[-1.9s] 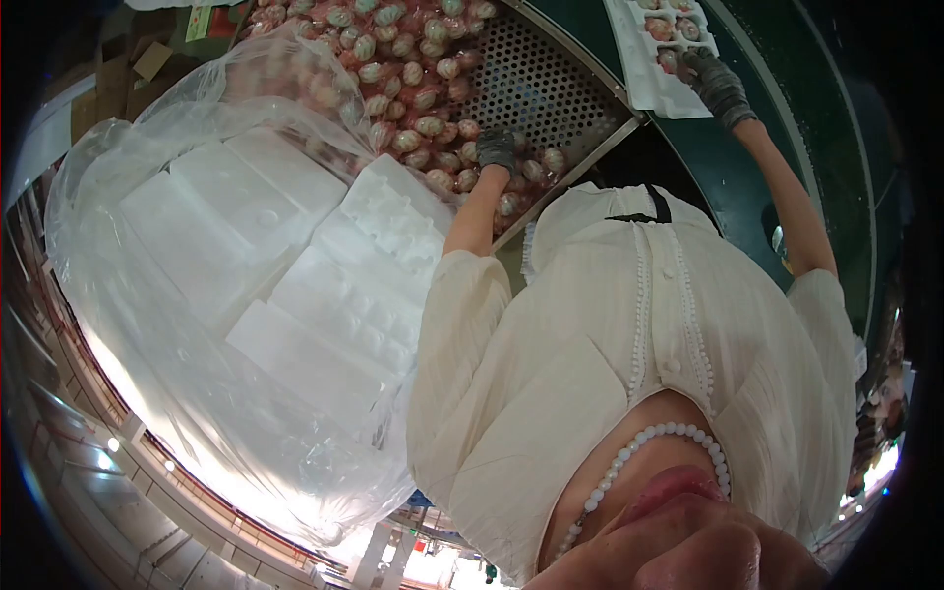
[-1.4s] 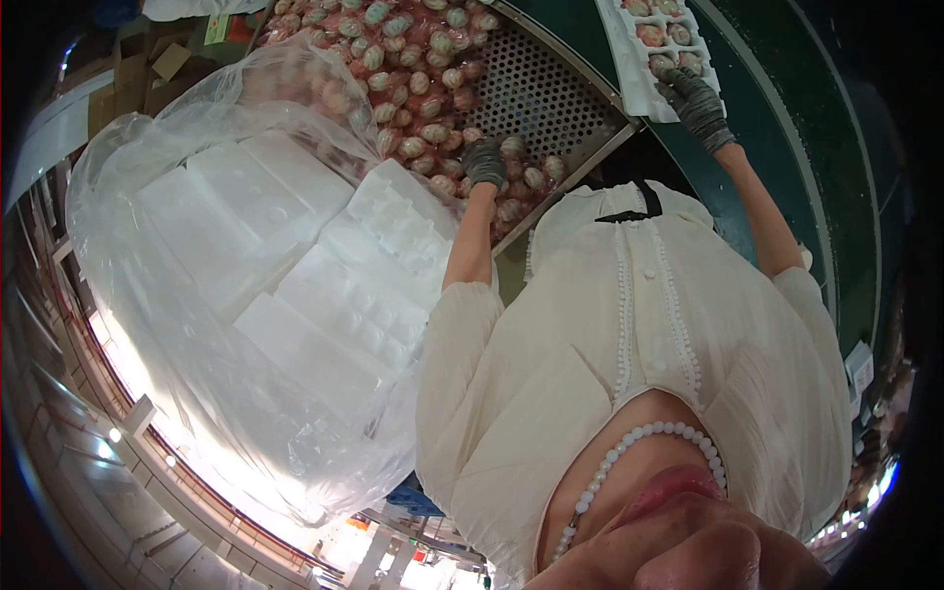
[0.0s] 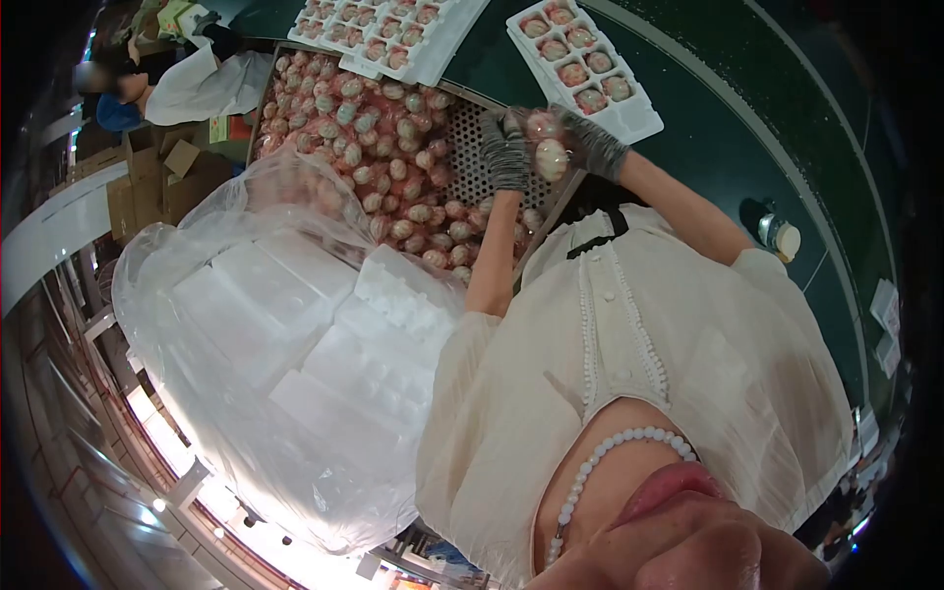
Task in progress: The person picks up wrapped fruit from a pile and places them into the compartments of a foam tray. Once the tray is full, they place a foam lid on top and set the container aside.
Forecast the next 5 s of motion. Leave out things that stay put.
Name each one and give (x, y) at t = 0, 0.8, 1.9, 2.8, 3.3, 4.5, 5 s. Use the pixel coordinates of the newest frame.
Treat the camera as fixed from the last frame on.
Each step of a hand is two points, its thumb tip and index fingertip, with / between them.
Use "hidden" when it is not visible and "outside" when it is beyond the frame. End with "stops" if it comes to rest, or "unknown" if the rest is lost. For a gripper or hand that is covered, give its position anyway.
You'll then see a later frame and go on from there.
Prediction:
fruit in red-printed wrapper: (541, 128) (562, 124) (647, 108) (638, 118) hidden (647, 115) (647, 115)
fruit in red-printed wrapper: (552, 158) (571, 137) (633, 113) hidden hidden (598, 151) (623, 132)
left hand: (510, 118)/(506, 116) (529, 102)/(536, 106) (636, 114)/(627, 117) (626, 135)/(627, 120) (616, 131)/(618, 120) (581, 150)/(582, 140) (603, 123)/(596, 124)
right hand: (548, 120)/(539, 124) (595, 118)/(580, 118) (647, 135)/(651, 104) (641, 129)/(643, 117) (632, 128)/(636, 117) (596, 165)/(596, 133) (623, 144)/(632, 117)

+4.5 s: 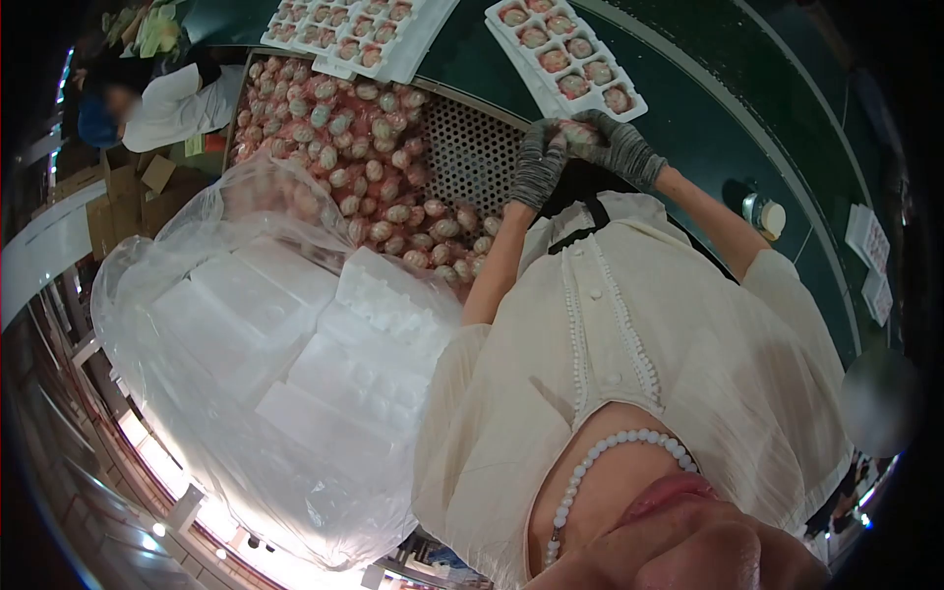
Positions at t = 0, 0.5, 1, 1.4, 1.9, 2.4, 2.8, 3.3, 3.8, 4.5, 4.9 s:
white foam tray packed with fruit: (568, 59) (568, 59) (568, 59) (564, 53) (560, 52) (551, 62) (500, 44) (504, 33) stops
fruit in red-printed wrapper: (577, 136) (602, 116) (598, 104) (601, 105) (605, 107) (609, 108) (609, 108) (609, 108) hidden hidden hidden
left hand: (558, 139)/(559, 129) (580, 111)/(573, 113) (584, 131)/(582, 115) (587, 134)/(588, 123) (591, 128)/(587, 117) (548, 119)/(559, 123) (457, 95)/(466, 93) (486, 126)/(489, 132) (547, 167)/(541, 175) (542, 168)/(531, 163) (540, 175)/(536, 171)
right hand: (575, 154)/(573, 120) (602, 131)/(610, 103) (598, 118)/(598, 107) (595, 117)/(593, 114) (592, 112)/(589, 105) (607, 87)/(603, 95) (515, 109)/(537, 102) (516, 194)/(524, 190) (538, 196)/(538, 195) (546, 198)/(551, 199) (548, 196)/(550, 192)

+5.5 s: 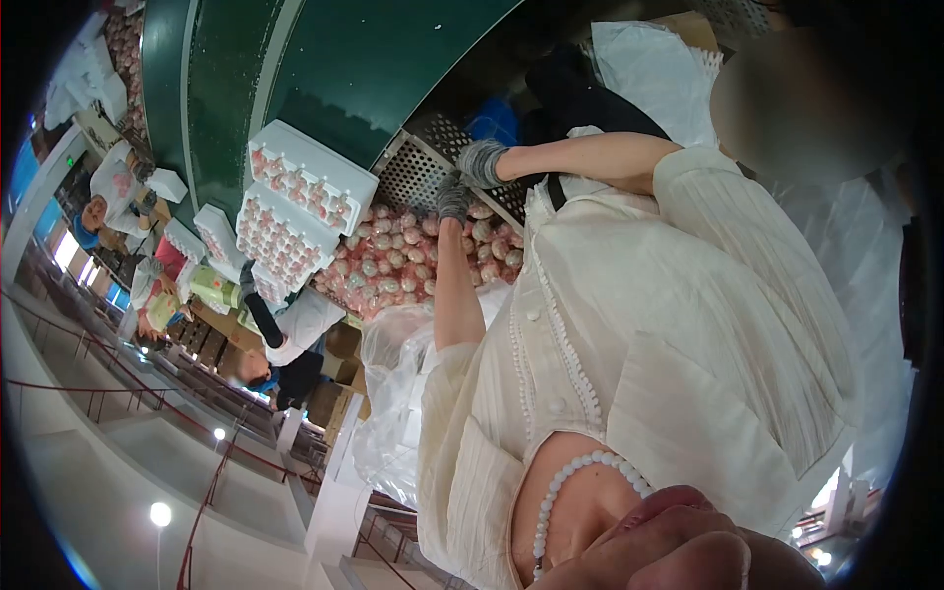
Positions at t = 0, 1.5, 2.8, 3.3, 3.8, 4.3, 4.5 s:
white foam tray packed with fruit: (307, 180) (302, 217) (281, 287) stops
white foam compartment tray: (502, 339) (502, 339) (480, 352) (390, 313) (337, 155) (430, 162) (391, 162)
white foam compartment tray: hidden hidden (551, 435) (494, 451) (413, 181) hidden hidden
left hand: (460, 177)/(460, 166) (500, 276)/(497, 270) (507, 415)/(507, 429) (522, 452)/(521, 460) (361, 205)/(355, 200) (474, 232)/(475, 221) (459, 257)/(465, 226)
right hand: (467, 186)/(473, 174) (353, 220)/(308, 207) (471, 385)/(455, 368) (348, 325)/(350, 313) (288, 131)/(301, 111) (350, 146)/(357, 126) (350, 93)/(342, 76)

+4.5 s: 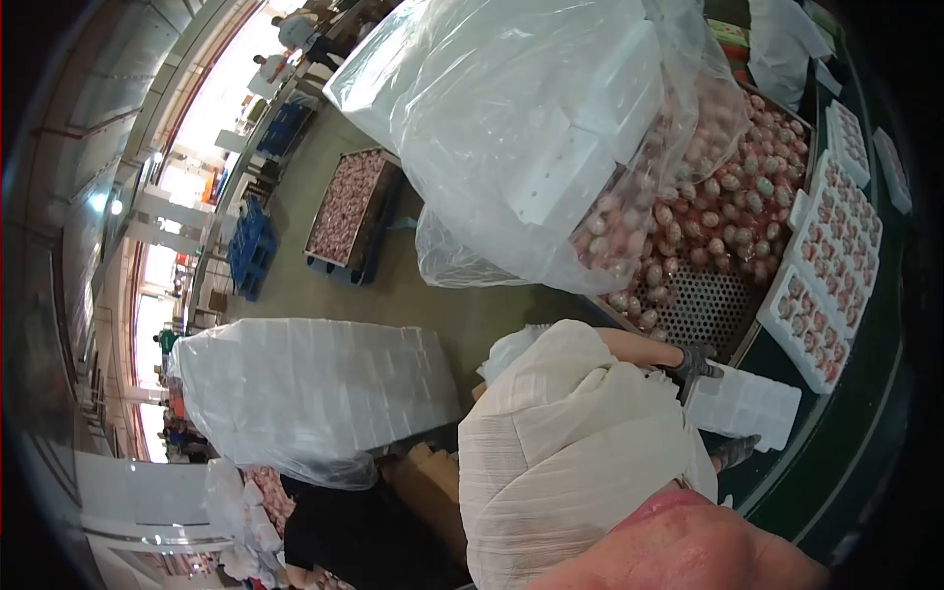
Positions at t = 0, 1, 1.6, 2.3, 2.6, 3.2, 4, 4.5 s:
white foam compartment tray: (743, 406) (755, 411) (755, 411) (759, 408) (758, 399) (754, 425) (735, 401) (726, 403)
fruit in red-printed wrapper: hidden hidden hidden (737, 264) (749, 309) (748, 428) (735, 453) (751, 469)
left hand: (719, 378)/(709, 363) (715, 319)/(714, 319) (731, 204)/(735, 184) (733, 254)/(744, 262) (749, 300)/(757, 315) (730, 438)/(764, 414) (709, 435)/(723, 427) (701, 431)/(709, 426)
right hand: (752, 438)/(754, 438) (793, 332)/(782, 336) (793, 335)/(781, 339) (756, 375)/(774, 375) (757, 360)/(775, 356) (748, 428)/(757, 421) (730, 450)/(737, 444) (752, 469)/(752, 463)

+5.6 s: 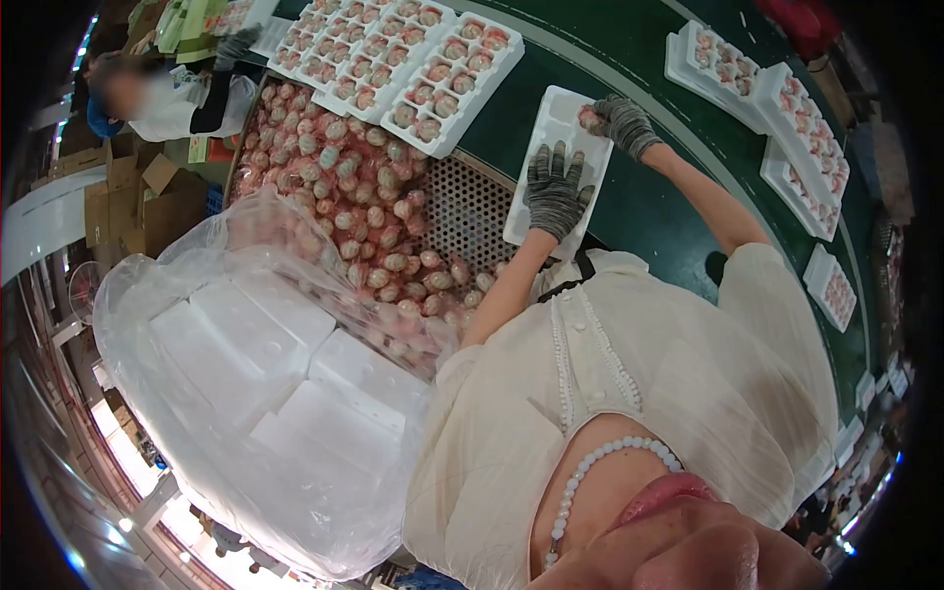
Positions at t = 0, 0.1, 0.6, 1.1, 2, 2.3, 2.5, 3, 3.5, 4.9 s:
white foam compartment tray: (561, 170) (561, 170) (556, 185) (564, 196) (565, 216) (588, 233) stops
fruit in red-printed wrapper: (593, 118) (593, 118) (594, 132) (593, 143) (612, 198) stops
fruit in red-printed wrapper: hidden hidden hidden hidden (460, 221) (546, 201) (589, 182) (594, 159) stops
left hand: (588, 190)/(579, 154) (589, 193)/(580, 156) (589, 199)/(570, 161) (566, 217)/(520, 191) (440, 240)/(438, 234) (513, 187)/(517, 183) (560, 155)/(558, 152) (580, 158)/(577, 150) (587, 175)/(582, 158) (586, 179)/(585, 159)
right hand: (589, 123)/(592, 113) (593, 123)/(595, 114) (591, 130)/(593, 125) (592, 132)/(596, 128) (551, 208)/(541, 175) (549, 238)/(544, 180) (590, 211)/(592, 165) (600, 184)/(607, 147) (596, 175)/(598, 153) (591, 163)/(599, 146)

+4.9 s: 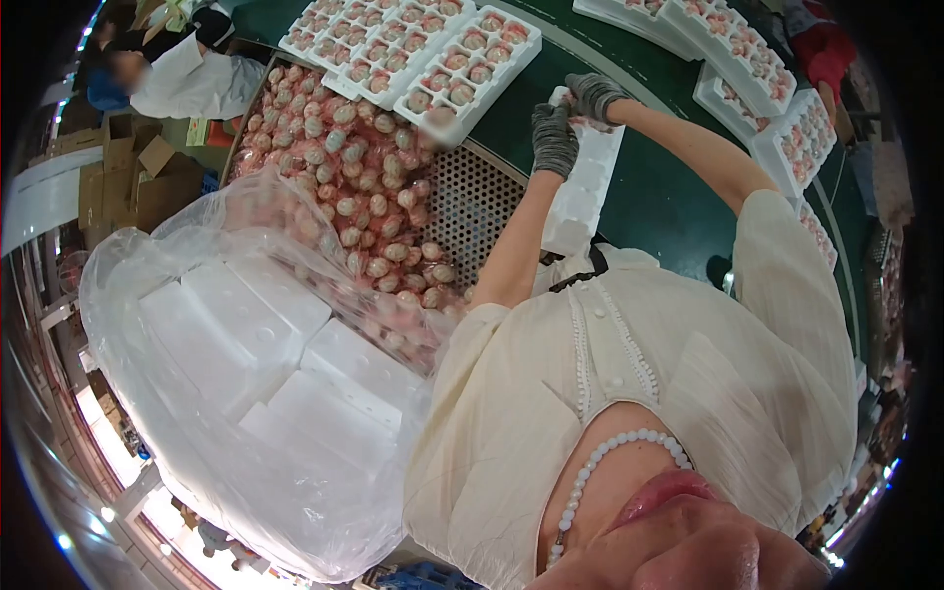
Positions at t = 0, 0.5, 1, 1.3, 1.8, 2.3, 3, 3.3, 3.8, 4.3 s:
white foam compartment tray: (584, 174) (584, 174) (571, 183) (587, 184) (603, 195) (607, 196) (610, 203) (611, 205) (613, 211) (615, 213)
fruit in red-printed wrapper: (569, 102) (567, 107) (565, 112) (564, 115) (573, 125) (578, 129) (585, 136) (582, 138) (592, 143) (600, 147)
left hand: (567, 117)/(563, 100) (573, 131)/(566, 109) (550, 187)/(537, 192) (567, 192)/(549, 177) (592, 163)/(560, 133) (592, 167)/(563, 132) (580, 173)/(569, 136) (582, 173)/(572, 139) (590, 181)/(579, 144) (596, 183)/(582, 143)
right hand: (570, 104)/(575, 91) (571, 107)/(567, 95) (552, 108)/(540, 96) (556, 113)/(556, 112) (571, 126)/(573, 114) (575, 128)/(572, 115) (587, 132)/(586, 121) (582, 141)/(580, 125) (591, 147)/(593, 134) (600, 132)/(600, 127)

